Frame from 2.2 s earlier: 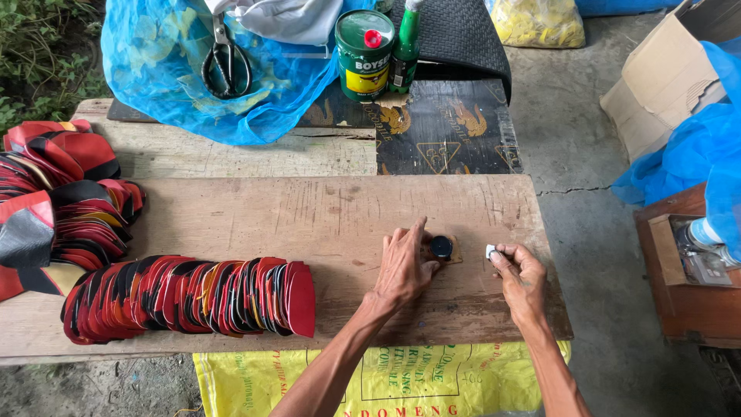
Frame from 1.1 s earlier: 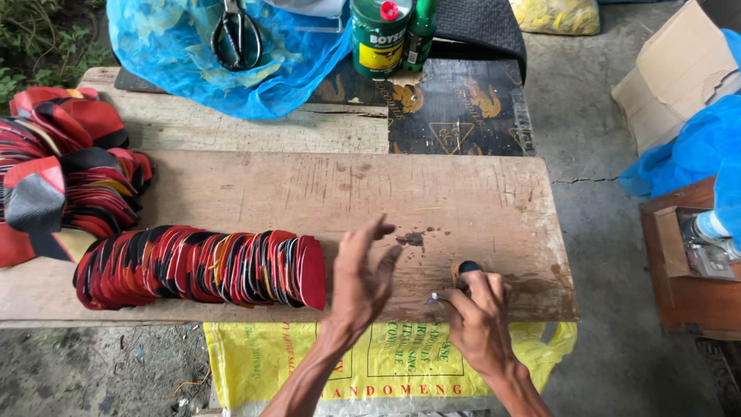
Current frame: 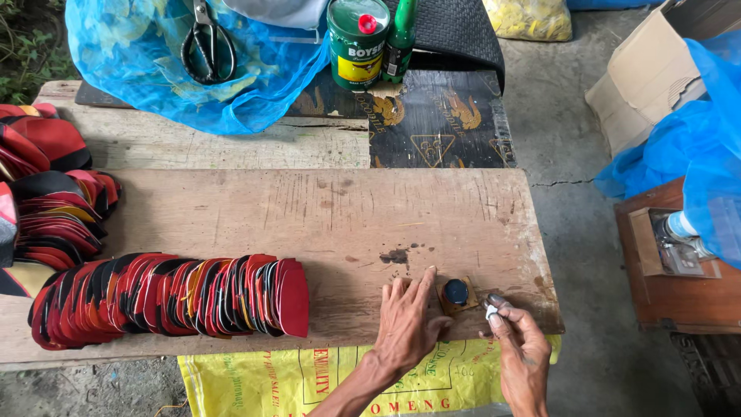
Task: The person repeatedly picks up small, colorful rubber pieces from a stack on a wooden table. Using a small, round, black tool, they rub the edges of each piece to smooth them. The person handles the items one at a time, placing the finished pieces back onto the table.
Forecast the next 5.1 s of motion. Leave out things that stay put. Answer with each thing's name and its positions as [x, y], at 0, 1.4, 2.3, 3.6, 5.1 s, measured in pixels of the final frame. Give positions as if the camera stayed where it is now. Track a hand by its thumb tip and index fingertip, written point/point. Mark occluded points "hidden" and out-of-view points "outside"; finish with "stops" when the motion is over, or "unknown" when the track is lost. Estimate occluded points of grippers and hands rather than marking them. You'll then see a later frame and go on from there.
small round black ink cap on brown square base: [456, 293] [418, 267] stops
small ink-stained white applicator pad: [491, 312] [424, 262] [425, 257] [421, 264] [417, 260]
red rubber piece: [294, 298] hidden hidden hidden [393, 271]
left hand: [446, 323]/[427, 266] [302, 285]/[291, 248] [282, 290]/[284, 271] [299, 289]/[300, 273] [394, 274]/[396, 248]
right hand: [495, 318]/[496, 313] [429, 261]/[422, 255] [429, 261]/[427, 256] [425, 267]/[422, 262] [421, 266]/[422, 262]

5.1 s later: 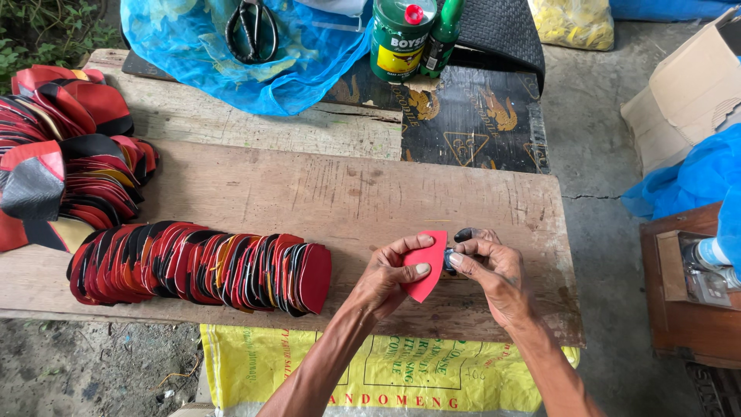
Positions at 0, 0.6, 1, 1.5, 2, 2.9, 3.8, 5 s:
small ink-stained white applicator pad: [450, 255] [462, 237] [454, 248] [451, 250] [443, 261] [453, 247] [461, 256] [451, 261]
red rubber piece: [425, 264] [426, 272] [431, 256] [431, 250] [429, 243] [433, 248] [221, 172] [197, 173]
left hand: [427, 267]/[429, 241] [426, 277]/[433, 248] [430, 268]/[436, 232] [430, 264]/[435, 228] [430, 259]/[431, 220] [434, 265]/[437, 227] [212, 177]/[216, 157] [309, 277]/[307, 266]
right hand: [455, 261]/[455, 257] [469, 241]/[470, 239] [463, 251]/[460, 248] [459, 255]/[458, 254] [447, 266]/[448, 268] [460, 252]/[459, 250] [467, 261]/[468, 256] [456, 262]/[453, 256]

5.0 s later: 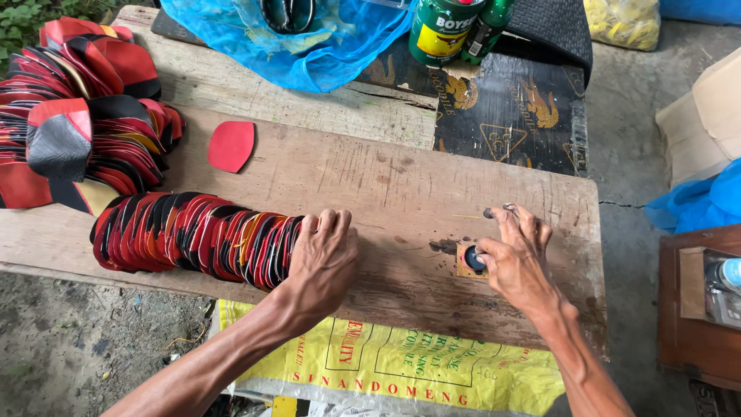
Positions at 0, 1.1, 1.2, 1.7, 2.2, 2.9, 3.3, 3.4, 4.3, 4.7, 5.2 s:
small ink-stained white applicator pad: [478, 257] hidden hidden [482, 258] [475, 251] [486, 243] [478, 249] [479, 245] [469, 254] [462, 261] [479, 243]
red rubber piece: hidden [362, 267] [375, 261] [434, 254] [448, 257] [451, 267] [449, 253] [453, 253] [455, 238] [451, 229] [458, 240]
left hand: [334, 262]/[332, 251] [348, 264]/[354, 248] [357, 267]/[367, 250] [433, 261]/[436, 236] [448, 262]/[452, 232] [448, 277]/[458, 245] [447, 266]/[453, 227] [450, 267]/[456, 226] [453, 258]/[455, 211] [455, 248]/[450, 204] [460, 263]/[460, 215]
right hand: [483, 258]/[481, 251] [478, 269]/[481, 259] [478, 269]/[481, 260] [484, 264]/[487, 254] [483, 257]/[481, 254] [494, 249]/[491, 246] [490, 254]/[485, 251] [488, 252]/[483, 250] [477, 258]/[474, 256] [468, 269]/[467, 267] [486, 250]/[485, 245]

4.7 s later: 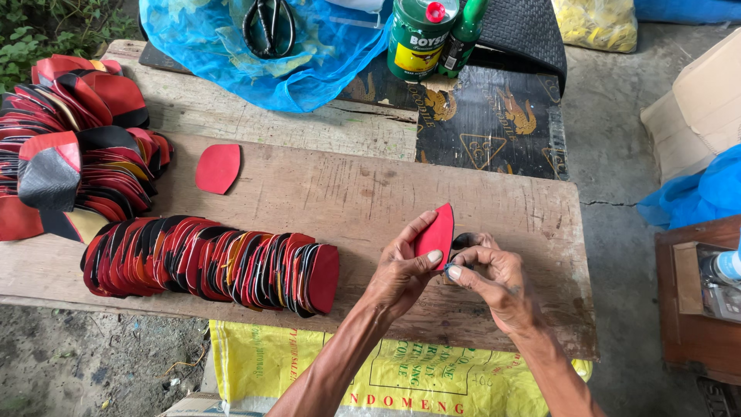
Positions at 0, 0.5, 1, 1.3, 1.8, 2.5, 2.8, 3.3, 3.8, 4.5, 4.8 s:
small ink-stained white applicator pad: [448, 268] [464, 249] [471, 244] [485, 252] [477, 252] [475, 250] [475, 249] [460, 264] [461, 270] [450, 261] [444, 264]
red rubber piece: [434, 237] [441, 247] [431, 273] [307, 171] [230, 164] [230, 165] [215, 169] [194, 186] stops
red rubber piece: [324, 278] [324, 278] [324, 278] [324, 278] [324, 278] [324, 278] [324, 278] [324, 278] [357, 279] [408, 281] [410, 287]
left hand: [439, 255]/[435, 213] [444, 270]/[445, 223] [430, 288]/[445, 246] [308, 184]/[310, 148] [230, 164]/[225, 147] [235, 169]/[196, 150] [220, 171]/[187, 155] [282, 191]/[263, 174] [335, 285]/[341, 258] [410, 274]/[412, 253] [417, 285]/[419, 259]
right hand: [454, 276]/[454, 273] [472, 256]/[471, 251] [483, 249]/[479, 241] [497, 258]/[494, 248] [487, 260]/[485, 252] [485, 258]/[484, 250] [485, 257]/[484, 249] [464, 267]/[469, 258] [466, 274]/[469, 265] [459, 267]/[454, 263] [455, 269]/[451, 266]

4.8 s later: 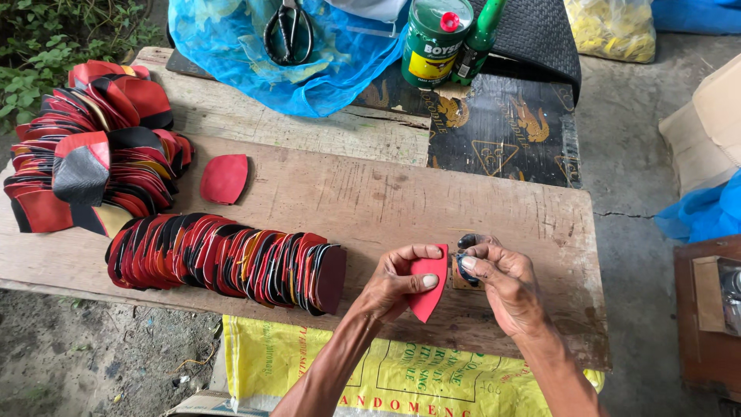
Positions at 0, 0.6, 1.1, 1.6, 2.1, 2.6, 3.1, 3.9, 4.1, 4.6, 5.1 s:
small ink-stained white applicator pad: [462, 259] [464, 258] [458, 276] [461, 264] [456, 272] [450, 283] [451, 280] [489, 252] [490, 250] [486, 249] [478, 261]
red rubber piece: [427, 281] [433, 295] [435, 282] [437, 277] [437, 260] [432, 247] [433, 247] [328, 171] [241, 167] [242, 171] [229, 173]
left hand: [434, 280]/[436, 255] [441, 298]/[445, 272] [441, 285]/[447, 254] [444, 283]/[449, 248] [444, 278]/[448, 231] [439, 263]/[439, 218] [439, 264]/[440, 219] [326, 182]/[322, 158] [248, 159]/[245, 140] [243, 173]/[239, 153] [334, 276]/[332, 266]
right hand: [473, 265]/[468, 262] [474, 261]/[470, 259] [467, 279]/[464, 275] [471, 268]/[467, 265] [466, 275]/[460, 269] [457, 290]/[459, 286] [456, 288]/[459, 284] [500, 258]/[498, 250] [500, 258]/[500, 250] [492, 257]/[493, 250] [481, 266]/[482, 261]

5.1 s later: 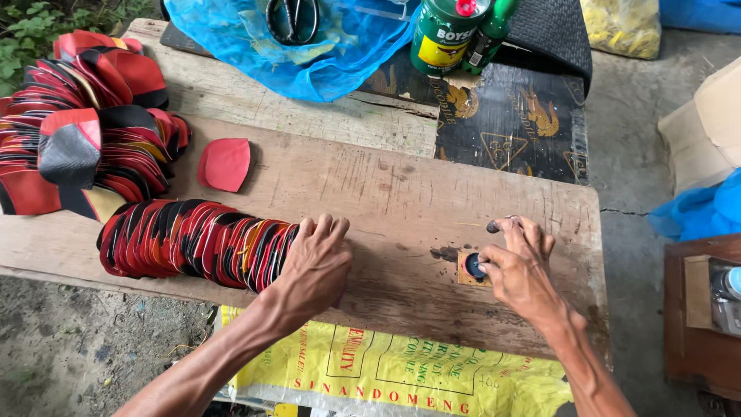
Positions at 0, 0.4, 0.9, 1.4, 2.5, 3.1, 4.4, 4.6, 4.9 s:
small ink-stained white applicator pad: [479, 264] [480, 265] [480, 268] [479, 267] [473, 261] [475, 254] [468, 264] [472, 260] [465, 270]
maroon rubber piece: [334, 287] [334, 291] [334, 296] [333, 296] [442, 281] [446, 294] [454, 256] [456, 250] [454, 242]
left hand: [334, 277]/[332, 266] [332, 267]/[333, 263] [345, 252]/[344, 246] [338, 255]/[335, 254] [441, 271]/[444, 244] [450, 288]/[458, 259] [456, 267]/[457, 219] [457, 268]/[458, 213] [453, 259]/[450, 207]
right hand: [483, 269]/[484, 264] [484, 269]/[484, 263] [483, 272]/[484, 262] [483, 273]/[482, 262] [483, 269]/[479, 262] [483, 263]/[481, 260] [478, 269]/[474, 266] [481, 266]/[476, 264] [472, 278]/[471, 274]

